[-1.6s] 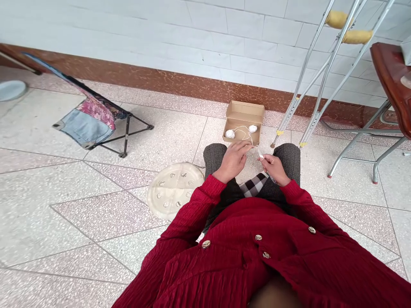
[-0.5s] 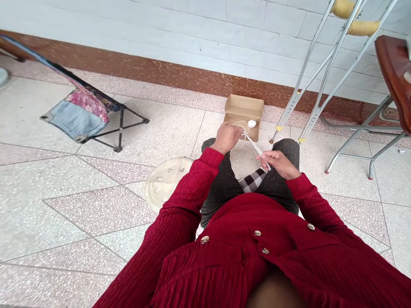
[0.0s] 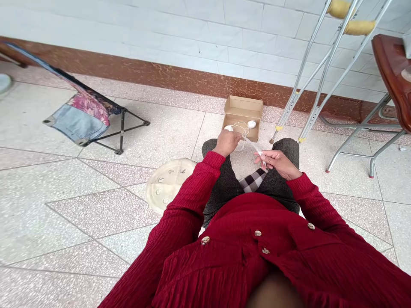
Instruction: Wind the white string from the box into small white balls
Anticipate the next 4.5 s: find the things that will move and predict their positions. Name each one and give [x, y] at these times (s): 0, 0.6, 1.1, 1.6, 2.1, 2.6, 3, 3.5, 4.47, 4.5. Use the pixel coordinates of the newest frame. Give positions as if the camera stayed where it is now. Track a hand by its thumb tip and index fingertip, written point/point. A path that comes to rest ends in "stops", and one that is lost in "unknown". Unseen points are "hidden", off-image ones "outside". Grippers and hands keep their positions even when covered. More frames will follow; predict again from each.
white string wound into a small ball: [259, 151] [255, 148] [259, 146] [259, 147] [257, 157] [250, 169] [259, 154] [260, 156] [251, 158] [250, 159]
left hand: [239, 137]/[240, 141] [253, 150]/[253, 154] [256, 159]/[254, 167] [257, 161]/[255, 168] [255, 158]/[254, 166] [248, 162]/[247, 167] [254, 171]/[251, 178] [256, 177]/[254, 185] [247, 155]/[247, 161] [247, 153]/[247, 158]
right hand: [261, 157]/[254, 154] [257, 153]/[252, 149] [260, 147]/[257, 139] [260, 151]/[254, 142] [263, 162]/[251, 156] [253, 184]/[244, 172] [256, 173]/[254, 150] [262, 179]/[255, 152] [254, 174]/[247, 156] [254, 176]/[245, 159]

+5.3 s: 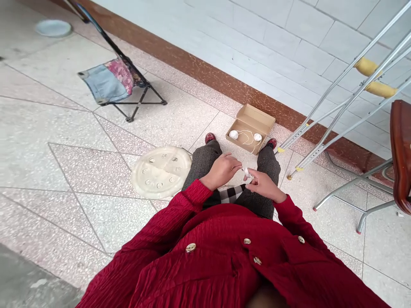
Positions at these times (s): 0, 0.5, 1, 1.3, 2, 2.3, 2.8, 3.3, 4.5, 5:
white string wound into a small ball: [247, 175] [244, 164] [241, 159] [240, 159] [241, 169] [243, 158] [248, 155] [234, 172] [244, 162] [239, 165]
left hand: [242, 167]/[241, 171] [233, 175]/[231, 183] [233, 163]/[234, 165] [233, 159]/[233, 167] [233, 171]/[231, 178] [231, 171]/[229, 178] [233, 175]/[229, 183] [231, 163]/[229, 170] [236, 172]/[231, 178] [234, 161]/[233, 168]
right hand: [246, 186]/[241, 172] [235, 191]/[239, 157] [241, 179]/[240, 158] [233, 182]/[232, 155] [237, 190]/[232, 173] [237, 181]/[240, 157] [238, 178]/[242, 150] [229, 193]/[226, 175] [237, 184]/[239, 161] [234, 191]/[230, 166]

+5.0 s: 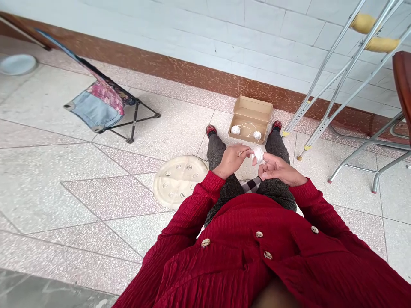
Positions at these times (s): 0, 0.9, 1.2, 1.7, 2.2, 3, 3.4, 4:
white string wound into a small ball: [258, 153] [259, 144] [255, 153] [257, 153] [256, 158] [255, 157] stops
left hand: [251, 151]/[251, 158] [253, 156]/[251, 165] [253, 159]/[250, 163] [251, 154]/[250, 158] [252, 153]/[252, 159] [257, 157]/[258, 162] [257, 158]/[256, 166] [258, 157]/[259, 167]
right hand: [263, 177]/[252, 156] [260, 170]/[252, 145] [254, 166]/[251, 156] [256, 160]/[256, 158] [258, 161]/[259, 165] [261, 154]/[261, 159] [260, 154]/[261, 155] [260, 154]/[257, 150]

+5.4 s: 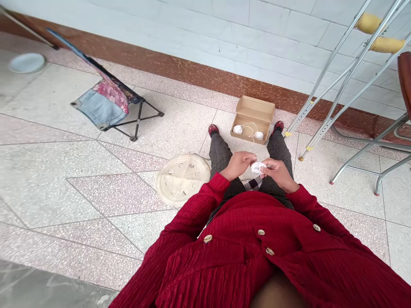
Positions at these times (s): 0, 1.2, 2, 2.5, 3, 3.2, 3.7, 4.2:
white string wound into a small ball: [258, 167] [254, 157] [260, 160] [255, 166] [258, 152] [258, 166] [260, 155] [252, 168]
left hand: [256, 158]/[253, 167] [256, 167]/[254, 178] [260, 160]/[257, 170] [256, 159]/[255, 163] [260, 169]/[254, 178] [256, 164]/[253, 170] [261, 171]/[256, 180] [253, 159]/[249, 167]
right hand: [260, 170]/[258, 170] [258, 158]/[257, 156] [264, 159]/[265, 159] [258, 167]/[257, 165] [262, 156]/[263, 152] [261, 167]/[258, 165] [264, 157]/[266, 155] [256, 170]/[257, 167]

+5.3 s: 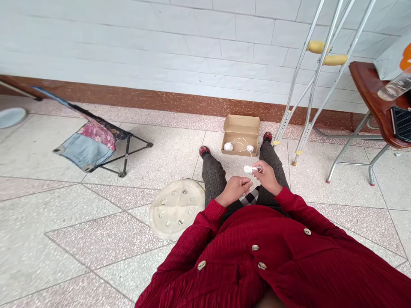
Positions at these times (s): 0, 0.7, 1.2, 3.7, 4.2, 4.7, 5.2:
left hand: [252, 182]/[248, 193] [249, 174]/[250, 180] [250, 173]/[251, 177] [248, 173]/[247, 181] [251, 172]/[250, 180] [252, 165]/[252, 172] [254, 171]/[256, 178]

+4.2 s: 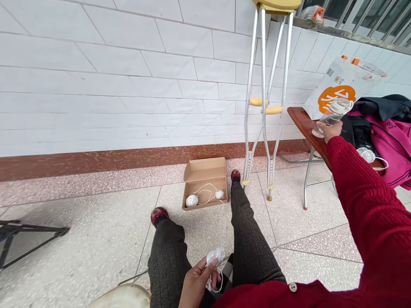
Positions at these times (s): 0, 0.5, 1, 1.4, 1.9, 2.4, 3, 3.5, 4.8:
white string wound into a small ball: [215, 256] [214, 249] [215, 267] [219, 241] [221, 259] [217, 285] [218, 279] [216, 301] [217, 293]
left hand: [219, 259]/[221, 268] [217, 254]/[219, 262] [218, 272]/[224, 276] [223, 277]/[224, 291] [220, 270]/[219, 290] [216, 274]/[216, 290] [215, 277]/[215, 293] stops

